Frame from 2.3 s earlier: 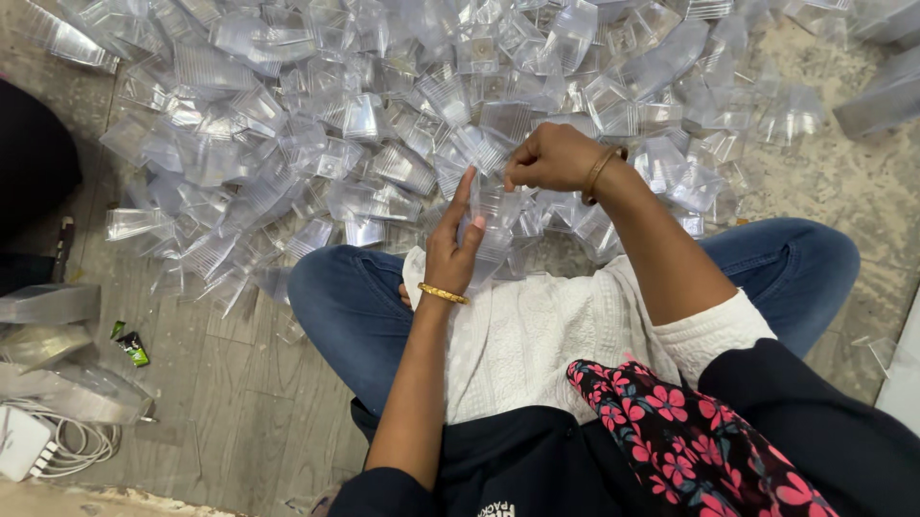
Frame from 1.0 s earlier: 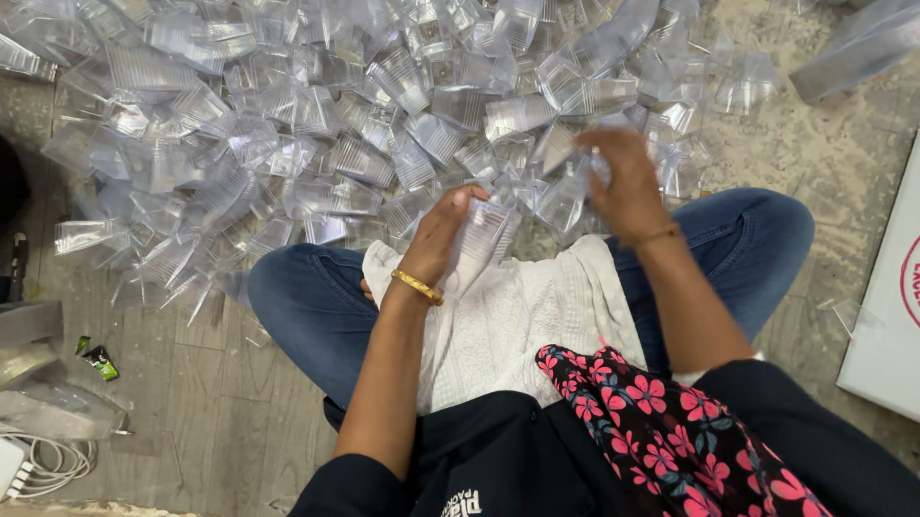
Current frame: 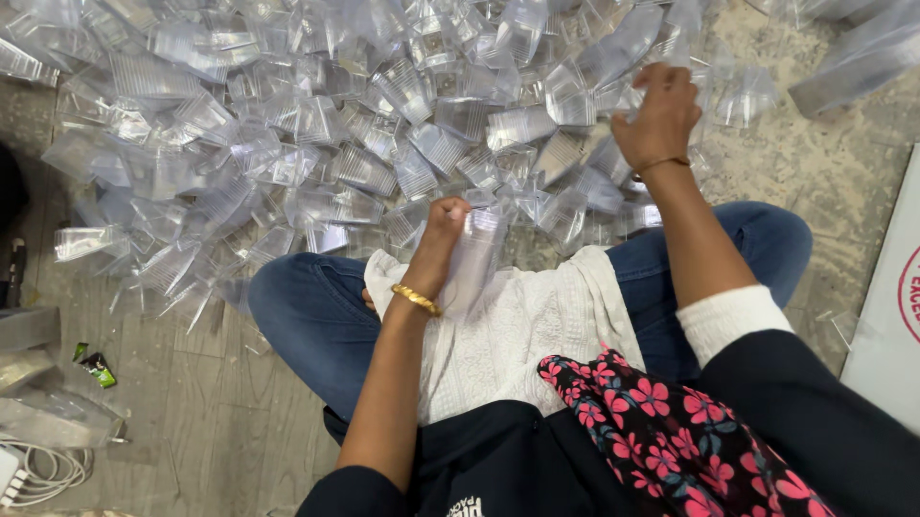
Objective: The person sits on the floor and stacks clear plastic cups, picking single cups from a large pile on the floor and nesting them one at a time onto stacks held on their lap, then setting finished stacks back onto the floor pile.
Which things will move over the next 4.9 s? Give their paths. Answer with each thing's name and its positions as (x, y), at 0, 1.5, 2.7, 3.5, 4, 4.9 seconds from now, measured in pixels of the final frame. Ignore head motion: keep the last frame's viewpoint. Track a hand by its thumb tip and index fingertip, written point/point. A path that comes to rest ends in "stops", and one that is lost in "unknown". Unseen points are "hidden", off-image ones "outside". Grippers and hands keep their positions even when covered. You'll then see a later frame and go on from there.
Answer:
tall stack of clear plastic cups: (473, 258) (464, 253) (512, 243) (484, 210) (499, 217) (520, 196)
clear plastic cup: (647, 95) (870, 374) hidden hidden hidden hidden
left hand: (460, 207)/(469, 204) (465, 204)/(465, 193) (510, 200)/(515, 163) (476, 167)/(442, 136) (488, 177)/(460, 145) (537, 244)/(473, 122)
right hand: (602, 121)/(626, 85) (846, 353)/(897, 325) (576, 152)/(573, 138) (513, 270)/(523, 188) (520, 280)/(533, 183) (569, 201)/(587, 110)

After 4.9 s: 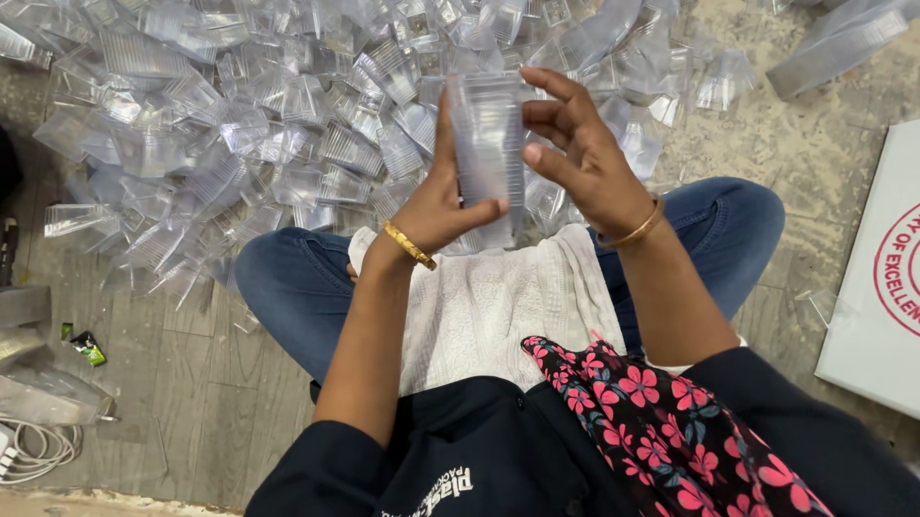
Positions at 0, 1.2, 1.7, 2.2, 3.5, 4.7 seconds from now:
tall stack of clear plastic cups: (487, 155) (401, 104) (453, 119) (399, 92) (457, 117) (498, 161)
clear plastic cup: hidden (501, 178) (503, 201) (614, 158) (891, 311) hidden
left hand: (507, 205)/(443, 83) (447, 159)/(355, 69) (490, 165)/(406, 67) (447, 153)/(362, 69) (403, 109)/(434, 61) (451, 97)/(504, 88)
right hand: (532, 155)/(549, 69) (488, 198)/(488, 163) (502, 199)/(501, 151) (579, 187)/(589, 141) (825, 323)/(873, 295) (693, 51)/(696, 50)

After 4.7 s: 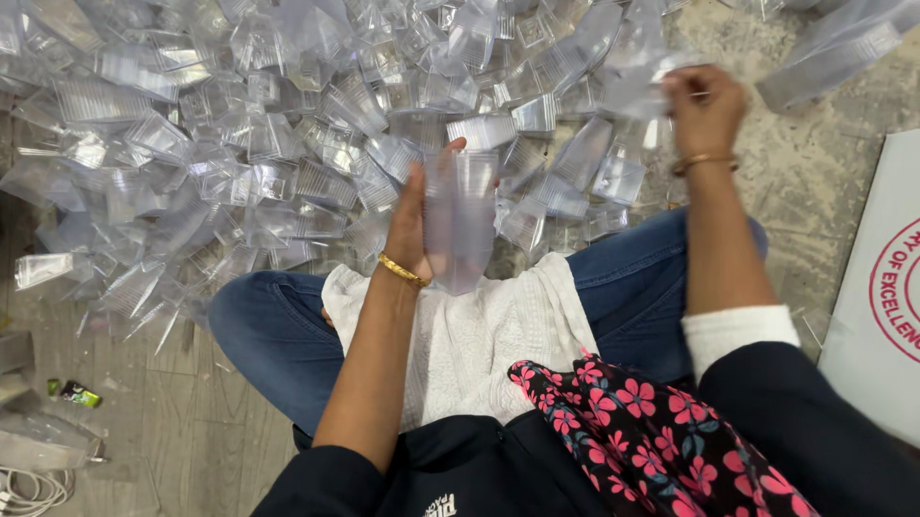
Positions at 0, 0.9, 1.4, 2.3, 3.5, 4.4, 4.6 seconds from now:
tall stack of clear plastic cups: (460, 218) (471, 258) (426, 234) (457, 220) (498, 260) (458, 202) (454, 204)
clear plastic cup: (641, 86) (508, 208) (533, 219) hidden hidden hidden hidden
clear plastic cup: hidden (671, 114) (671, 114) (671, 114) (671, 114) (677, 76) (662, 101)
left hand: (406, 161)/(464, 141) (465, 209)/(488, 176) (398, 171)/(419, 166) (416, 183)/(431, 148) (493, 232)/(520, 193) (403, 155)/(455, 131) (411, 156)/(455, 132)
right hand: (667, 82)/(671, 80) (538, 224)/(522, 199) (543, 234)/(553, 175) (515, 251)/(519, 170) (623, 232)/(608, 224) (707, 69)/(688, 36) (700, 81)/(687, 55)

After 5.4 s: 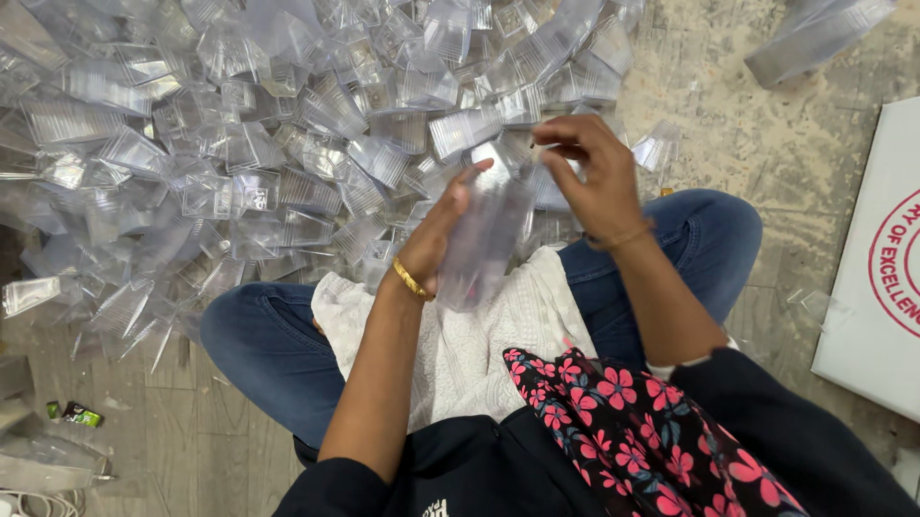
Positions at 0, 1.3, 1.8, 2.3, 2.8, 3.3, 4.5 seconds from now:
tall stack of clear plastic cups: (484, 233) outside hidden hidden hidden hidden hidden
left hand: (459, 190)/(489, 164) (407, 264)/(403, 225) (398, 250)/(382, 218) (391, 257)/(374, 224) (401, 255)/(368, 209) (409, 246)/(371, 203) (426, 253)/(391, 208)
right hand: (534, 169)/(528, 138) outside unknown

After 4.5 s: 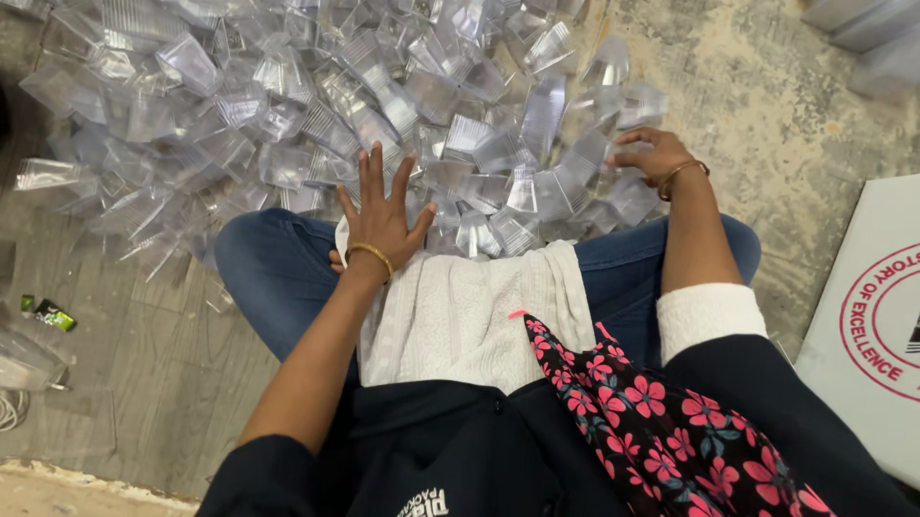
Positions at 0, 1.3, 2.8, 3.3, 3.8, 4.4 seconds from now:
short stack of clear plastic cups: hidden (412, 182) (401, 178) (424, 193) (428, 194) (438, 197)
left hand: (431, 206)/(408, 154) (399, 148)/(409, 144) (379, 144)/(376, 115) (417, 159)/(425, 133) (424, 162)/(442, 145) (439, 171)/(452, 150)
right hand: (606, 156)/(615, 142) (568, 155)/(559, 141) (430, 239)/(424, 224) (529, 174)/(525, 165) (558, 154)/(555, 142) (529, 162)/(526, 153)

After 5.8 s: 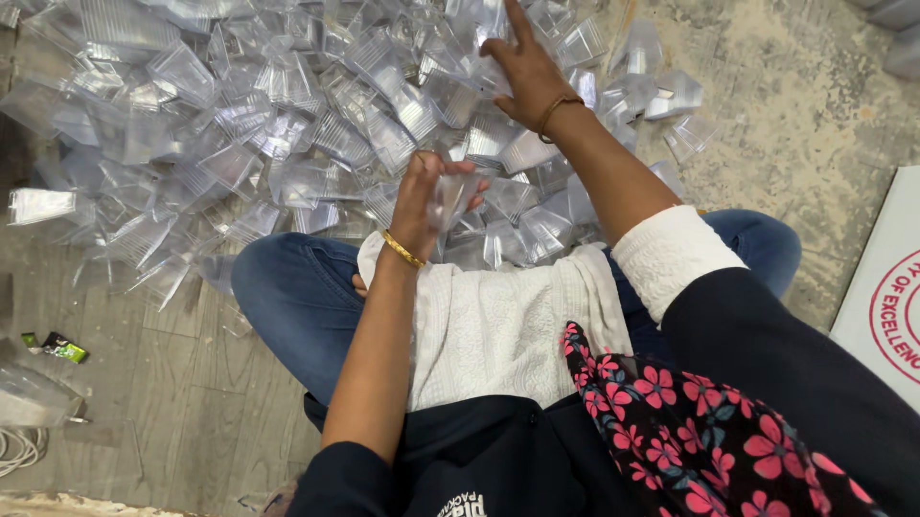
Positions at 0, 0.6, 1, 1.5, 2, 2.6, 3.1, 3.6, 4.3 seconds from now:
short stack of clear plastic cups: (450, 198) (522, 209) (531, 230) (539, 239) (528, 207) (502, 235) (478, 235) (498, 272) (492, 275)
clear plastic cup: hidden hidden hidden (566, 236) (831, 381) hidden hidden hidden hidden
clear ribbed plastic cup: hidden hidden hidden hidden hidden (594, 197) (585, 198) (548, 241) (558, 248)
left hand: (430, 160)/(443, 164) (519, 228)/(514, 175) (527, 249)/(518, 179) (528, 248)/(522, 184) (504, 227)/(495, 156) (526, 244)/(526, 182) (470, 188)/(479, 195) (527, 237)/(521, 239) (521, 241)/(513, 241)
right hand: (494, 94)/(483, 37) (560, 215)/(556, 169) (572, 236)/(564, 193) (586, 245)/(569, 206) (806, 372)/(839, 354) (541, 234)/(555, 208) (577, 218)/(624, 174) (554, 280)/(567, 211) (562, 283)/(577, 215)

